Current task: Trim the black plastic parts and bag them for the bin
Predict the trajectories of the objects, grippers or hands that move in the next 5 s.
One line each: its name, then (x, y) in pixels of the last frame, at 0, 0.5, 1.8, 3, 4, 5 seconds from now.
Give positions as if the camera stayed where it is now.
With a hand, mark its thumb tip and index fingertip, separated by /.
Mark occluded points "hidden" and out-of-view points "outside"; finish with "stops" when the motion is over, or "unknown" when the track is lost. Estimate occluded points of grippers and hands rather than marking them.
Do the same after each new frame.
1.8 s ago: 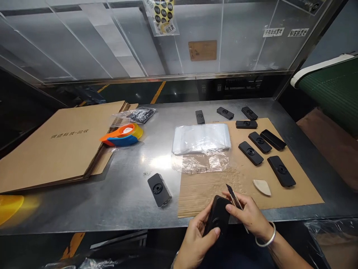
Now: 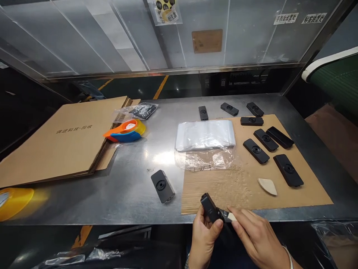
black plastic shell: (212, 211) (216, 217) (224, 202) (219, 191) stops
cream utility knife: (230, 217) (231, 218) (255, 189) hidden (273, 216) (273, 216)
clear plastic bag: hidden hidden hidden (212, 147) (212, 171) (223, 160)
left hand: (222, 219)/(214, 203) (227, 223)/(215, 206) (224, 200)/(214, 185) (212, 143)/(214, 144) (200, 165)/(204, 165) (213, 155)/(213, 161)
right hand: (235, 224)/(226, 209) (234, 226)/(226, 209) (244, 183)/(243, 176) (216, 146)/(214, 147) (227, 162)/(228, 168) (245, 171)/(247, 164)

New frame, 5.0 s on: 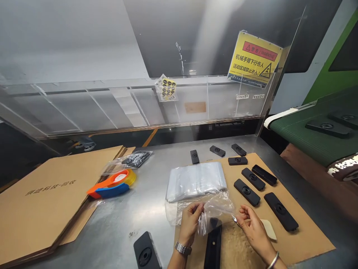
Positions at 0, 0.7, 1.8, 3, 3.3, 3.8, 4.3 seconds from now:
black plastic shell: (213, 245) (213, 245) (213, 245) (213, 245) (213, 245) (213, 245) (217, 257)
clear plastic bag: (215, 208) (229, 220) (244, 225) (227, 243) (223, 233) (198, 221) (194, 236)
right hand: (238, 217)/(239, 208) (251, 212)/(246, 211) (252, 228)/(253, 229) (233, 239)/(237, 247) (221, 245)/(223, 253) (216, 238)/(217, 240) (228, 254)/(229, 258)

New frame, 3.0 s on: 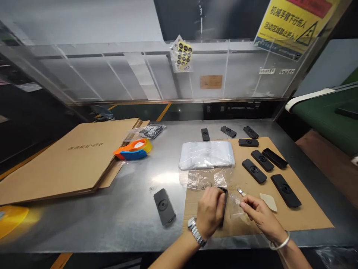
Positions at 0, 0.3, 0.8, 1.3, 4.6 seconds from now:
clear plastic bag: (234, 205) (231, 197) (208, 186) (203, 197) hidden
left hand: (224, 198)/(225, 201) (226, 204)/(224, 210) (194, 201)/(197, 194) (195, 204)/(196, 196) outside
right hand: (240, 203)/(242, 210) (230, 206)/(229, 212) (224, 201)/(223, 203) (231, 215)/(232, 218) unknown

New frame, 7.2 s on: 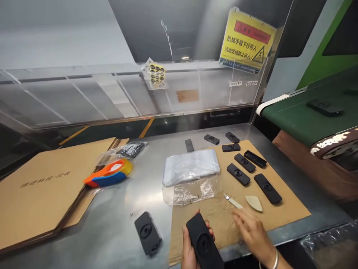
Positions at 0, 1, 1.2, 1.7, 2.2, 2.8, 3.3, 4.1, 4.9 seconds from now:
black plastic shell: (204, 242) outside outside outside outside outside outside outside (203, 264)
beige wedge-shaped pad: (254, 203) outside outside outside outside (222, 252) outside (214, 238) (231, 209)
left hand: (190, 225)/(198, 210) outside outside outside outside (200, 266)/(219, 253) (188, 252)/(201, 239) outside/(205, 261) (198, 260)/(195, 243)
right hand: (236, 219)/(230, 210) outside outside outside outside (229, 256)/(217, 240) outside (218, 241)/(209, 233) (239, 206)/(234, 200)

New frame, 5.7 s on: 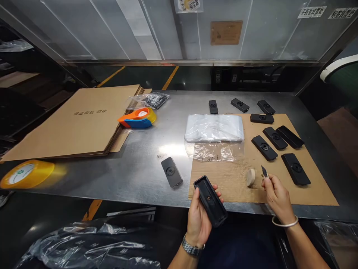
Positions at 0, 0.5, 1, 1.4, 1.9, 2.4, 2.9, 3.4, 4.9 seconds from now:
black plastic shell: (210, 201) (200, 200) (195, 202) (191, 205) (179, 211) (176, 215) (182, 210) (185, 210) (192, 209)
cream utility knife: (267, 178) (225, 233) (220, 235) (216, 236) (211, 233) (209, 234) (218, 218) (223, 222) (224, 221)
left hand: (199, 188)/(207, 181) (184, 191)/(187, 178) (177, 197)/(181, 181) (171, 203)/(174, 185) (153, 222)/(155, 198) (151, 227)/(150, 203) (161, 208)/(164, 193) (165, 203)/(169, 187) (177, 197)/(180, 185)
right hand: (265, 179)/(262, 181) (227, 233)/(234, 250) (221, 233)/(231, 250) (218, 236)/(228, 251) (225, 237)/(214, 224) (223, 240)/(211, 224) (229, 223)/(214, 207) (227, 226)/(218, 210) (231, 222)/(231, 227)

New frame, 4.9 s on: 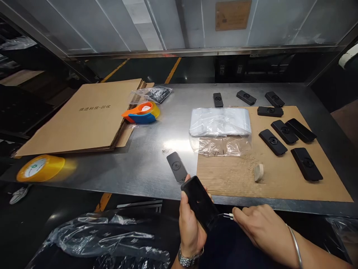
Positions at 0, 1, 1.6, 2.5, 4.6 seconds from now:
black plastic shell: (200, 203) (223, 208) (235, 238) (222, 216) hidden
cream utility knife: (234, 216) (224, 226) (238, 194) (236, 198) hidden
left hand: (185, 191)/(187, 179) (217, 192)/(231, 199) (226, 204)/(247, 227) (210, 200)/(213, 189) unknown
right hand: (240, 217)/(240, 221) (220, 242)/(233, 232) (233, 196)/(238, 205) (225, 211)/(225, 199) unknown

